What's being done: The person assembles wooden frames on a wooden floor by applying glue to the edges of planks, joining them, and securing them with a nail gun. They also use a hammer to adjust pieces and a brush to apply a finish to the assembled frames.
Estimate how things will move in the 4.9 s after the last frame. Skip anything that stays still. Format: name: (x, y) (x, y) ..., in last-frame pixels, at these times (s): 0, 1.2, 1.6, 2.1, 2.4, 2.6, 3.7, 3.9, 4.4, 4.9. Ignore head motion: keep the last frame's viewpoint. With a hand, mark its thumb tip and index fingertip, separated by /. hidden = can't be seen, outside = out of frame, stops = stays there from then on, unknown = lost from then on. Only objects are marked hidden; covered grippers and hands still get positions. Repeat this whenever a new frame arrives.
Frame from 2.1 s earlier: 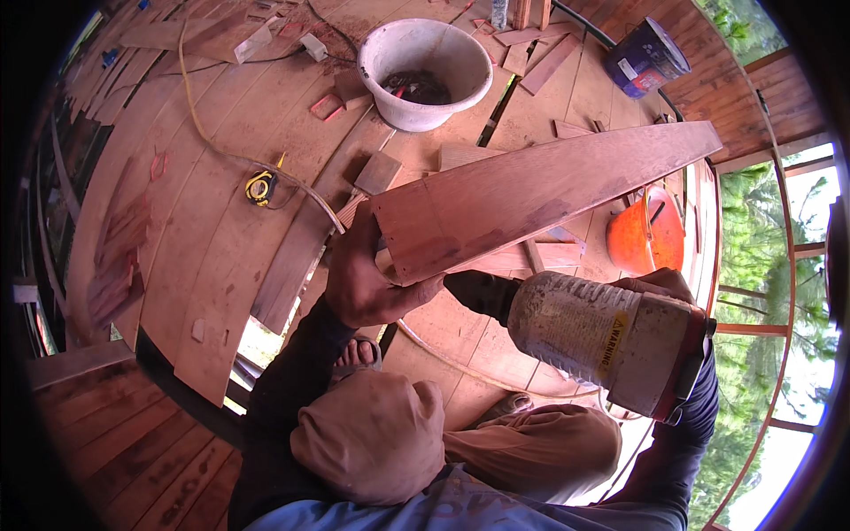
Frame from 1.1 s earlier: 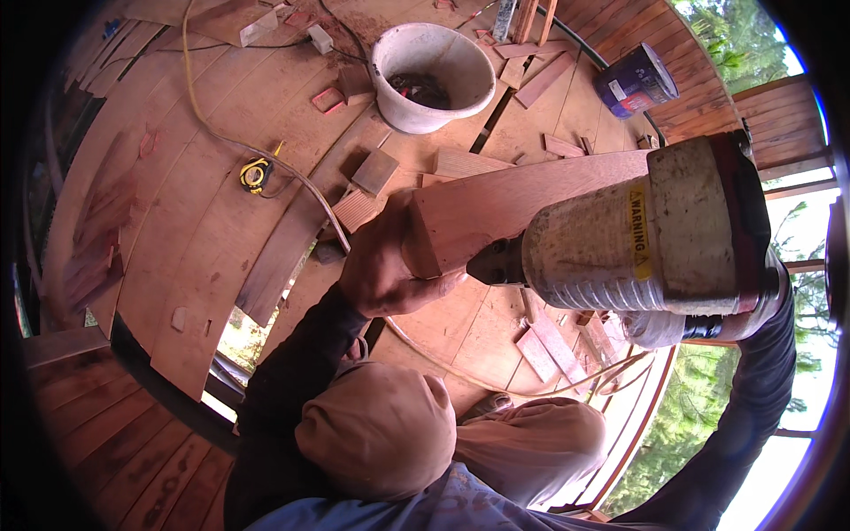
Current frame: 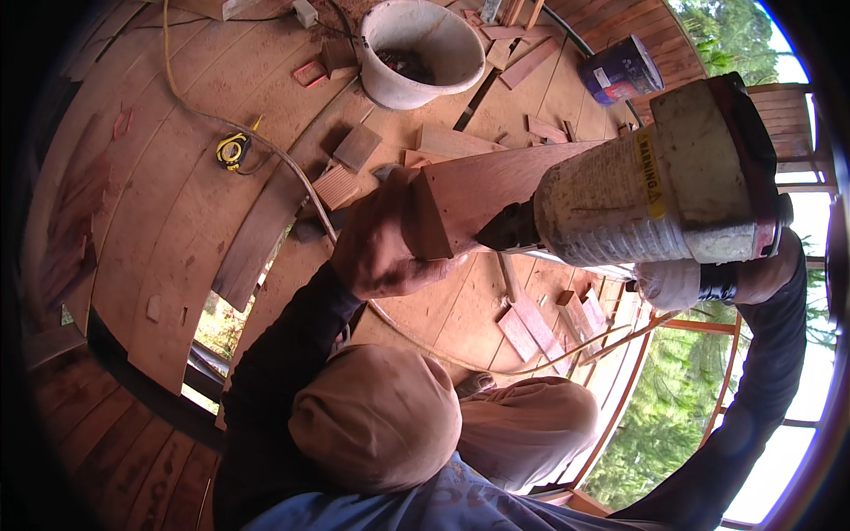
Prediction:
pneumatic nail gun: (657, 192) (718, 255) (562, 303) (552, 335) (543, 339) (533, 341) (555, 336) (552, 338) (552, 335) (551, 345)
rectangular wooden frame: (498, 192) (539, 191) (499, 147) (471, 159) (466, 191) (471, 194) (484, 241) (494, 249) (485, 245) (478, 230)
left hand: (457, 260)/(426, 174) (452, 258)/(430, 174) (436, 194)/(403, 119) (377, 133)/(351, 112) (350, 217)/(333, 199) (381, 248)/(367, 236) (387, 297)/(376, 305) (403, 330)/(401, 311) (401, 311)/(432, 274) (420, 324)/(439, 284)
right hand: (651, 299)/(657, 160) (719, 347)/(698, 229) (548, 329)/(550, 307) (540, 342)/(557, 331) (529, 348)/(553, 331) (518, 341)/(538, 325) (535, 325)/(533, 317) (527, 334)/(527, 326) (534, 340)/(535, 330) (527, 244)/(523, 237)

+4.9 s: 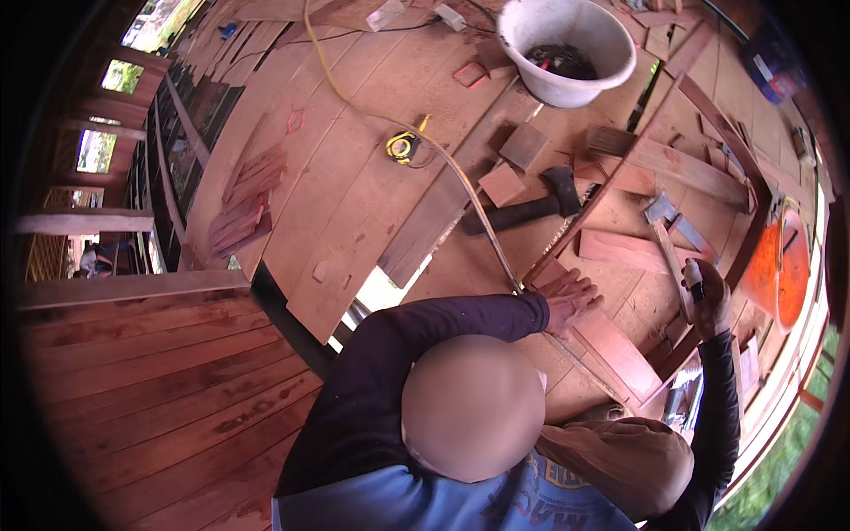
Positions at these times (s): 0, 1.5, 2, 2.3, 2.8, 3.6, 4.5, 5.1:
rectangular wooden frame: (651, 246) (656, 196) (656, 196) (656, 196) (656, 196) (659, 228) (647, 141) (557, 194)
light brown wooden plank: (259, 173) (259, 173) (259, 152) (261, 135) (381, 182) (681, 147) (795, 252) (765, 220)
left hand: (569, 335)/(597, 299) (297, 174)/(283, 166) (273, 148)/(268, 146) (233, 110)/(239, 104) (304, 107)/(316, 103) (603, 195)/(590, 175) (495, 37)/(513, 24) (407, 71)/(448, 50)
right hand: (690, 272)/(688, 262) (384, 245)/(392, 198) (378, 246)/(383, 199) (390, 242)/(386, 195) (442, 242)/(427, 242) (624, 234)/(627, 205) (738, 271)/(734, 248) (717, 258)/(706, 233)

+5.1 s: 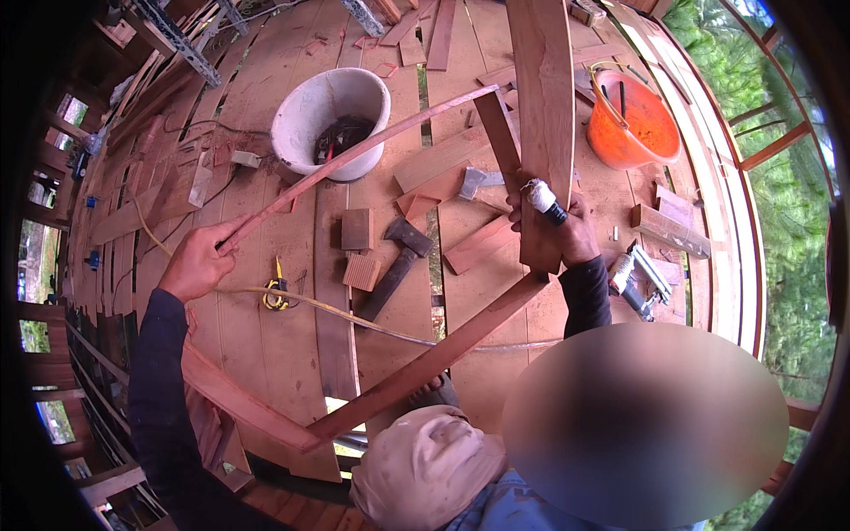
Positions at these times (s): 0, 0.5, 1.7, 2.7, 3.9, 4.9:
rectangular wooden frame: (365, 272) (369, 263) (382, 268) (395, 227) (468, 219) (454, 207)
light brown wooden plank: (545, 126) (441, 146) (450, 216) (485, 191) (484, 186) (482, 163)
left hand: (229, 256)/(244, 218) (249, 242)/(257, 216) (403, 196)/(443, 106) (425, 158)/(455, 90) (399, 128)/(425, 76) (449, 141)/(438, 75)
right hand: (539, 190)/(520, 179) (495, 227)/(496, 212) (457, 261)/(453, 244) (483, 198)/(511, 148) (449, 202)/(519, 136) (448, 191)/(515, 133)

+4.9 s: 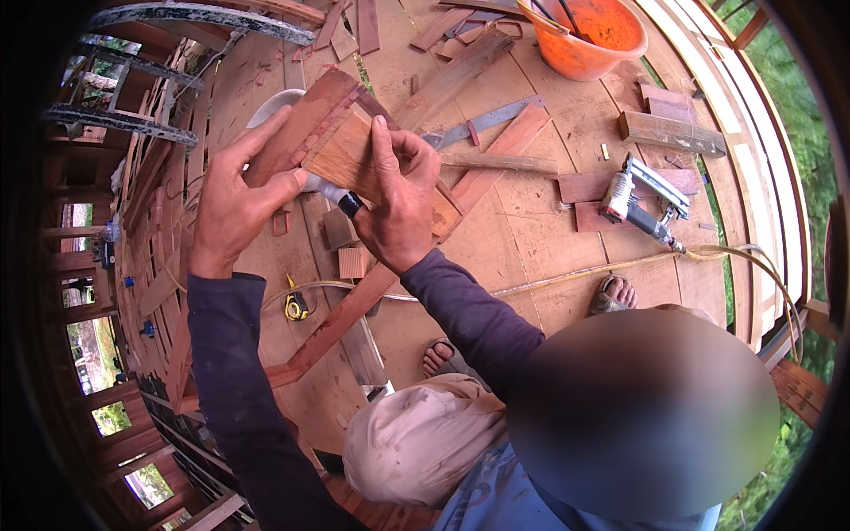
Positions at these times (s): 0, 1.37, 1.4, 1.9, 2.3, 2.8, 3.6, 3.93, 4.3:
rectangular wooden frame: (312, 239) (328, 247) (329, 246) (326, 223) (305, 228) (302, 232) (298, 229) (302, 224) (300, 220)
light brown wooden plank: (365, 162) (371, 166) (373, 166) (389, 172) (360, 187) (342, 202) (332, 209) (341, 199) (349, 187)
left hand: (307, 171)/(287, 109) (287, 118)/(276, 89) (287, 120)/(275, 91) (314, 130)/(274, 110) (314, 136)/(313, 122) (309, 146)/(310, 133) (305, 142)/(308, 131) (294, 132)/(297, 116) (293, 111)/(294, 101)
right hand: (357, 194)/(377, 120) (349, 77)/(344, 77) (335, 81)/(332, 84) (345, 88)/(354, 83) (320, 115)/(323, 96) (324, 114)/(323, 97) (322, 109)/(315, 89) (310, 107)/(307, 88) (316, 94)/(322, 69)

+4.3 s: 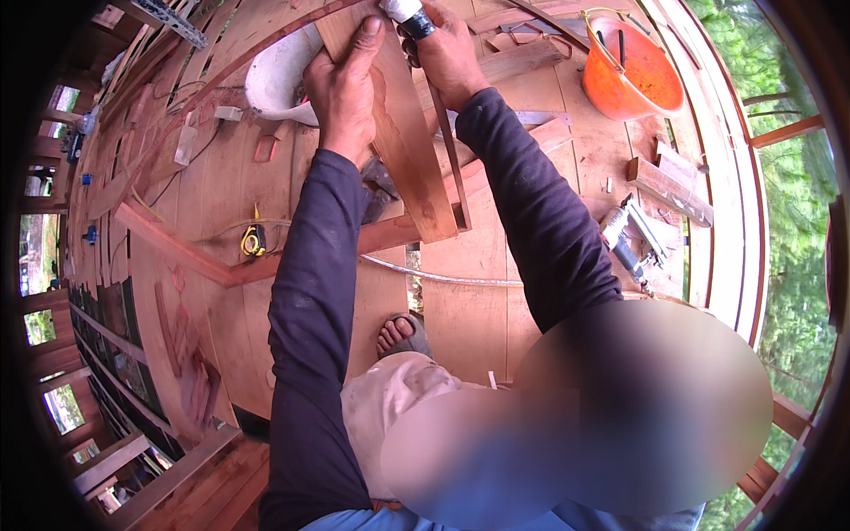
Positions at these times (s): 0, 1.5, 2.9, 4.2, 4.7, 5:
rectangular wooden frame: (292, 153) (325, 177) stops
light brown wooden plank: (398, 126) (307, 358) (254, 330) stops
reddish plank with dark knots: hidden (175, 389) (225, 287) (436, 164) (440, 167) (432, 157)
left hand: (374, 25)/(370, 18) (270, 330)/(272, 338) (307, 327)/(301, 306) (431, 73)/(436, 79) (435, 74)/(435, 83) (435, 78)/(437, 87)
right hand: (392, 23)/(401, 5) (267, 234)/(260, 212) (265, 210)/(272, 196) (486, 124)/(471, 109) (464, 119)/(461, 109) (467, 113)/(460, 111)

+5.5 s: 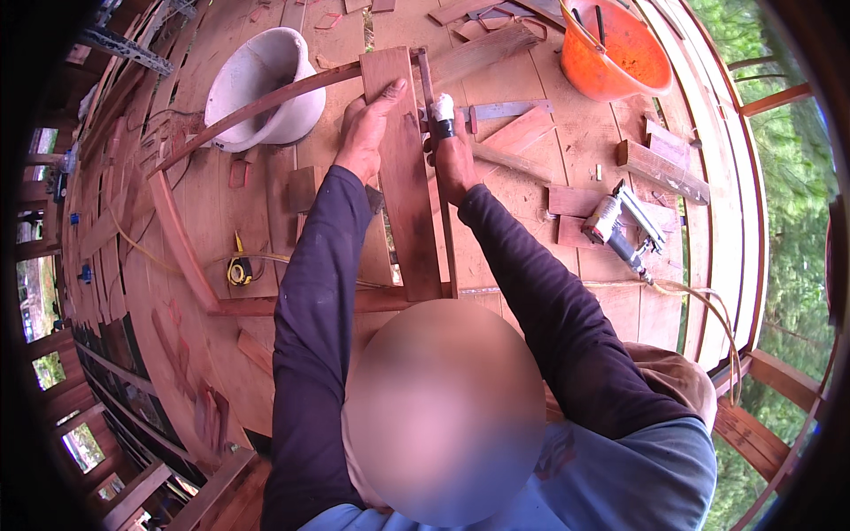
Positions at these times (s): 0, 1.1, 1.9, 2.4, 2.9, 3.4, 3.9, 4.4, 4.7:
rectangular wooden frame: (305, 192) (313, 192) (315, 187) (315, 187) (315, 187) (300, 213) stops
reddish plank with dark knots: (405, 173) (227, 333) (235, 376) stops
two-tone wooden plank: (209, 423) (209, 423) (212, 430) (211, 405) (222, 341) (215, 275) (392, 186) (404, 195) (408, 202)
left hand: (402, 80)/(405, 87) (239, 319)/(236, 315) (223, 405)/(229, 406) (248, 402)/(254, 408) (356, 374)/(366, 369) (230, 230)/(246, 217) (379, 111)/(382, 112) (397, 129)/(397, 133) (406, 130)/(406, 133)
right hand: (439, 115)/(433, 109) (287, 313)/(272, 304) (317, 389)/(298, 362) (316, 379)/(298, 357) (271, 328)/(264, 325) (308, 286)/(301, 264) (459, 145)/(443, 132) (436, 145)/(430, 132) (432, 147)/(434, 131)

